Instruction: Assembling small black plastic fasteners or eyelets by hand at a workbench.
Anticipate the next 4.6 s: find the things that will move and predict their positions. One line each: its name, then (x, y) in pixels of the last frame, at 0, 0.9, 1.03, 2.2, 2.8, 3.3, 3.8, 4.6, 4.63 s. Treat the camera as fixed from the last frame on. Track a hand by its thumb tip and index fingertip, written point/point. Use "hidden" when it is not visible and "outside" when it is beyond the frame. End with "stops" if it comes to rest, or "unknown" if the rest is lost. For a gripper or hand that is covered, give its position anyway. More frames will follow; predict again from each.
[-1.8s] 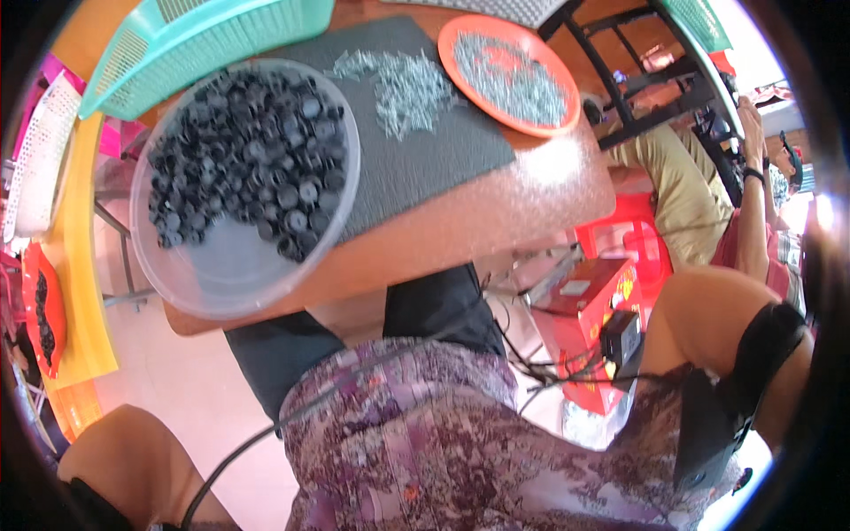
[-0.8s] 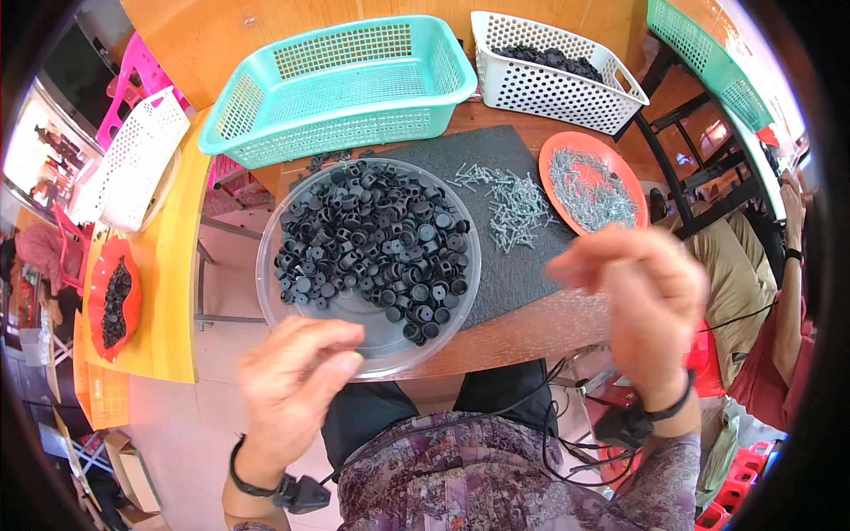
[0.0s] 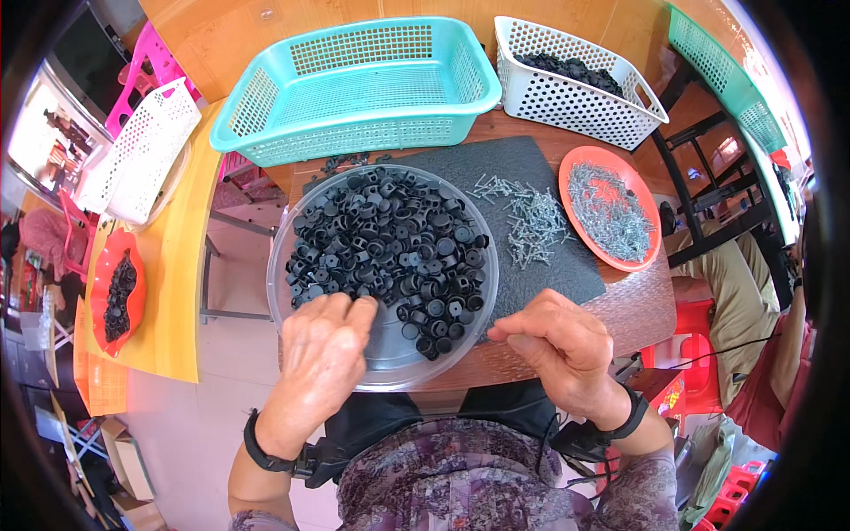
small black plastic fastener base: hidden (382, 322) (389, 336) (395, 347) (391, 348) (387, 343) (397, 347) (433, 360) (432, 360)
left hand: (358, 333)/(370, 310) (389, 340)/(384, 320) (390, 352)/(392, 330) (399, 356)/(384, 332) (392, 359)/(376, 333) (390, 356)/(375, 333) (399, 358)/(381, 336) (426, 370)/(427, 342) (425, 371)/(427, 342)
right hand: (510, 338)/(507, 324) (488, 344)/(485, 327) (461, 348)/(456, 331) (546, 268)/(542, 253) (547, 281)/(542, 268) (499, 288)/(504, 281) (517, 284)/(527, 285) (457, 364)/(462, 341) (456, 364)/(462, 341)

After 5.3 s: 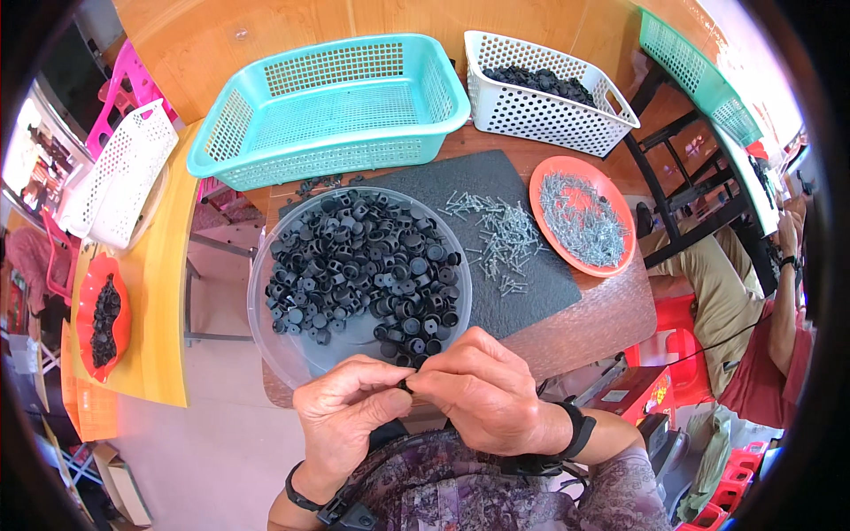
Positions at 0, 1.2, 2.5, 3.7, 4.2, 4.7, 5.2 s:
small black plastic fastener base: (402, 385) (324, 358) (381, 362) (413, 369) (418, 367) stops
small silver metal pin: hidden (335, 355) (393, 360) hidden hidden hidden hidden
round black plastic cap: hidden hidden (415, 352) (426, 361) stops
left hand: (410, 395)/(405, 369) (325, 364)/(316, 346) (382, 373)/(371, 349) (425, 380)/(403, 360) stops
right hand: (429, 389)/(420, 374) (376, 352)/(376, 335) (425, 365)/(425, 334) (437, 373)/(424, 342) (445, 362)/(434, 338) stops

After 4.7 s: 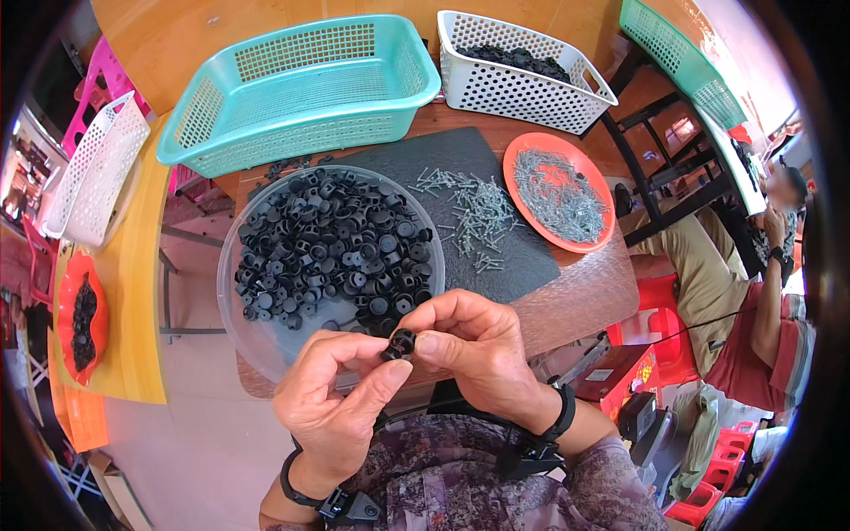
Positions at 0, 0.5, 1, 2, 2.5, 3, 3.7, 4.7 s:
small black plastic fastener base: (392, 352) (395, 352) (394, 352) (402, 356) (410, 361) (405, 351) hidden hidden
round black plastic cap: (404, 341) (406, 341) (406, 341) (407, 355) (415, 362) (410, 352) hidden hidden
left hand: (403, 363)/(377, 345) (406, 362)/(382, 347) (408, 362)/(383, 345) (422, 370)/(396, 338) (444, 381)/(395, 357) (429, 366)/(395, 359) (318, 346)/(309, 317) (383, 339)/(388, 315)
right hand: (420, 340)/(411, 321) (421, 342)/(412, 323) (421, 342)/(413, 323) (420, 355)/(411, 339) (425, 358)/(423, 350) (420, 363)/(422, 342) (569, 60)/(572, 48) (506, 269)/(507, 259)

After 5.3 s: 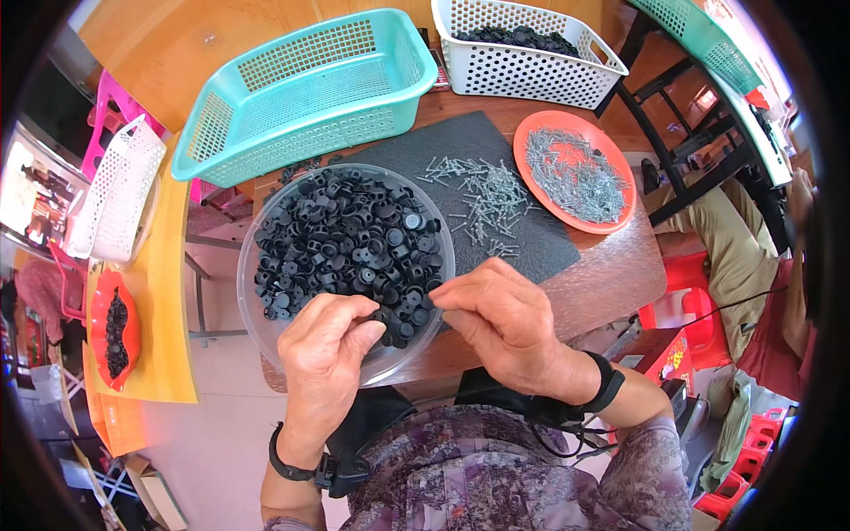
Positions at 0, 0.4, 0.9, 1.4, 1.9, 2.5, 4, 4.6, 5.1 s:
small black plastic fastener base: (371, 317) (372, 323) (382, 334) (396, 338) (396, 342) (393, 331) (397, 349) (397, 355) (315, 346)
small silver metal pin: hidden hidden hidden hidden hidden hidden (406, 348) (404, 349) (326, 341)
left hand: (380, 328)/(371, 311) (375, 331)/(369, 317) (392, 343)/(375, 325) (401, 353)/(384, 321) (407, 351)/(384, 332) (396, 341)/(381, 320) (404, 361)/(388, 337) (406, 369)/(388, 348) (327, 355)/(310, 339)
right hand: (452, 312)/(451, 300) (396, 334)/(389, 314) (400, 333)/(398, 318) (412, 335)/(407, 316) (413, 344)/(407, 327) (465, 234)/(462, 230) (429, 346)/(429, 338) (415, 359)/(418, 338) (390, 341)/(384, 319)

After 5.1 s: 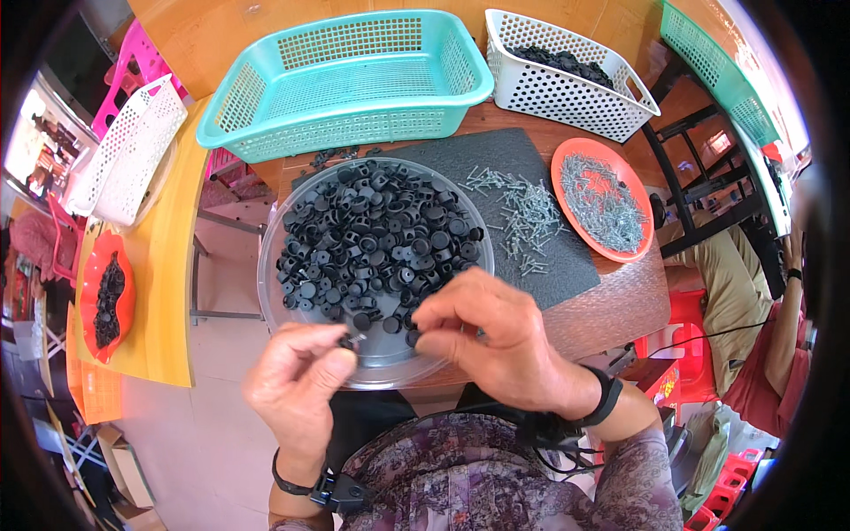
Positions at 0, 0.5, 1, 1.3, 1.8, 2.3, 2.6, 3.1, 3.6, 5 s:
small black plastic fastener base: (347, 342) (323, 337) (328, 337) (367, 335) (401, 344) (424, 349) (429, 345) (441, 348) (439, 349) (452, 351)
small silver metal pin: (359, 339) (332, 333) (339, 333) (379, 332) (415, 342) (438, 346) (443, 342) hidden hidden hidden
round black plastic cap: hidden hidden (375, 322) (397, 331) (434, 340) (454, 334) (456, 337) (456, 341) (454, 341) (462, 344)
left hand: (359, 353)/(342, 334) (322, 344)/(305, 328) (331, 347)/(314, 325) (367, 349)/(352, 320) (406, 354)/(386, 331) (426, 362)/(401, 335) (429, 360)/(406, 335) (443, 365)/(426, 338) (447, 361)/(426, 341) (460, 365)/(440, 340)
right hand: (428, 344)/(427, 322) (376, 332)/(375, 320) (384, 338)/(384, 321) (404, 340)/(403, 316) (444, 351)/(437, 323) (467, 340)/(453, 314) (468, 343)/(461, 314) (470, 347)/(464, 317) (469, 349)/(467, 318) (476, 348)/(471, 326)

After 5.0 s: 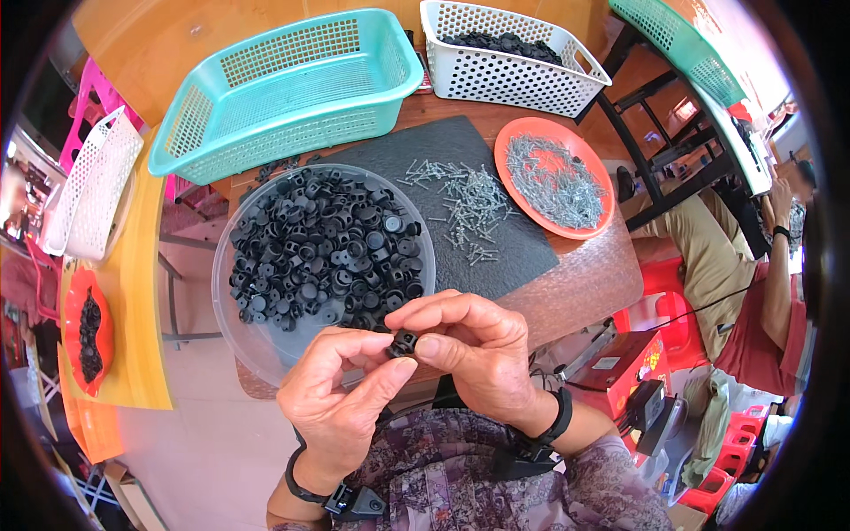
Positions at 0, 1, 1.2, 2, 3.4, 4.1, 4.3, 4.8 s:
small black plastic fastener base: (396, 349) (402, 350) (402, 350) (404, 354) (416, 356) (418, 360) hidden hidden
round black plastic cap: (405, 341) (412, 341) (413, 342) (410, 349) (421, 356) (424, 359) hidden hidden
left hand: (406, 362)/(382, 339) (410, 362)/(384, 342) (410, 360)/(386, 342) (420, 368)/(389, 337) (439, 374)/(401, 348) (448, 367)/(410, 355) (420, 353)/(394, 310) (321, 349)/(314, 328)
right hand: (422, 344)/(412, 323) (434, 340)/(423, 319) (432, 339)/(422, 318) (427, 352)/(422, 336) (429, 354)/(423, 341) (434, 364)/(428, 348) (443, 305)/(442, 287) (547, 40)/(549, 30)

